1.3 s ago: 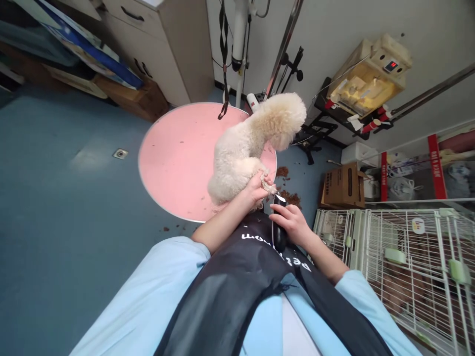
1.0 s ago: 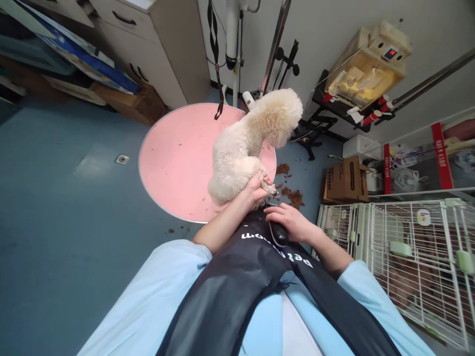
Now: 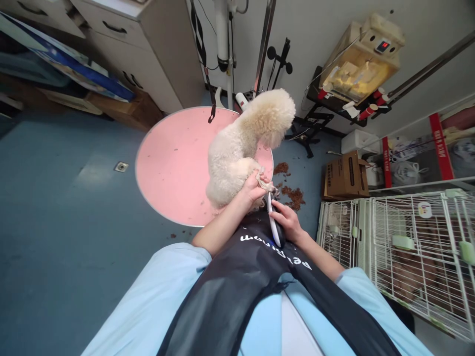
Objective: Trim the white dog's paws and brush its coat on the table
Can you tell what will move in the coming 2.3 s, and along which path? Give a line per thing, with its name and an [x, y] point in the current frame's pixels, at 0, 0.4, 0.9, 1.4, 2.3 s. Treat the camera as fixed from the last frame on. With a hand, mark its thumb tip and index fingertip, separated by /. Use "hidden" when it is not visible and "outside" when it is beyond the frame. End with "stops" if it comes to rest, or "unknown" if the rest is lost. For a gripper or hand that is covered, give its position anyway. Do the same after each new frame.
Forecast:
white and black electric pet clipper: [274, 221] [291, 219] [301, 215] [280, 230] [276, 226]
left hand: [258, 169]/[260, 175] [258, 171]/[258, 178] [257, 173]/[255, 180] [257, 175]/[255, 183] [254, 175]/[252, 183]
right hand: [273, 218]/[265, 213] [279, 219]/[283, 209] [288, 218]/[288, 206] [275, 221]/[267, 220] [272, 219]/[265, 218]

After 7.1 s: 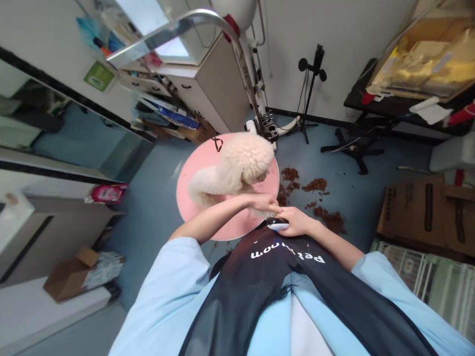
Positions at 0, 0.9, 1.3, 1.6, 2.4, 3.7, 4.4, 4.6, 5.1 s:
white and black electric pet clipper: [278, 224] [310, 185] [304, 182] [313, 179] [299, 196] [300, 190] [300, 182] [305, 181] [294, 177]
fluffy white dog: [232, 171] [239, 166] [236, 162] [236, 162] [236, 162] [224, 163] stops
left hand: [282, 214]/[275, 216] [272, 186]/[273, 181] [276, 185]/[275, 181] [274, 185]/[277, 180] [276, 181]/[277, 180] [274, 185]/[271, 182] [271, 186]/[270, 184] [268, 189]/[270, 185] [270, 192]/[273, 188]
right hand: [279, 228]/[278, 227] [304, 180]/[303, 182] [299, 178]/[298, 181] [304, 181]/[307, 178] [285, 194]/[290, 183] [290, 186]/[292, 183] [290, 188]/[288, 176] [290, 185]/[297, 173] [277, 185]/[280, 175]

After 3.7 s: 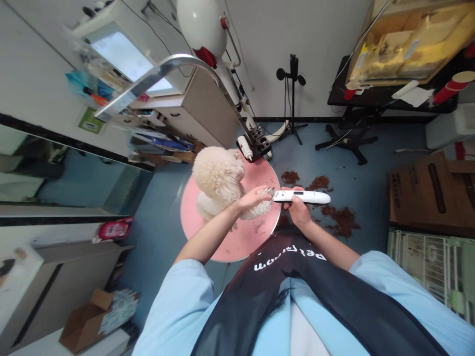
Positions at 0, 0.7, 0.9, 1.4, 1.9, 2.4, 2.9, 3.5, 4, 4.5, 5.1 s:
white and black electric pet clipper: [301, 197] [300, 191] [304, 188] [293, 187] [296, 184] [288, 185] [297, 185] [293, 189] [302, 183] [295, 191] [303, 186]
right hand: [290, 195]/[292, 191] [291, 199]/[287, 186] [291, 195]/[295, 181] [277, 198]/[279, 187] [290, 186]/[292, 181] [284, 186]/[284, 184] [288, 185]/[291, 181] [289, 186]/[288, 185] [290, 184]/[293, 180] [282, 193]/[284, 186] [292, 188]/[298, 181]

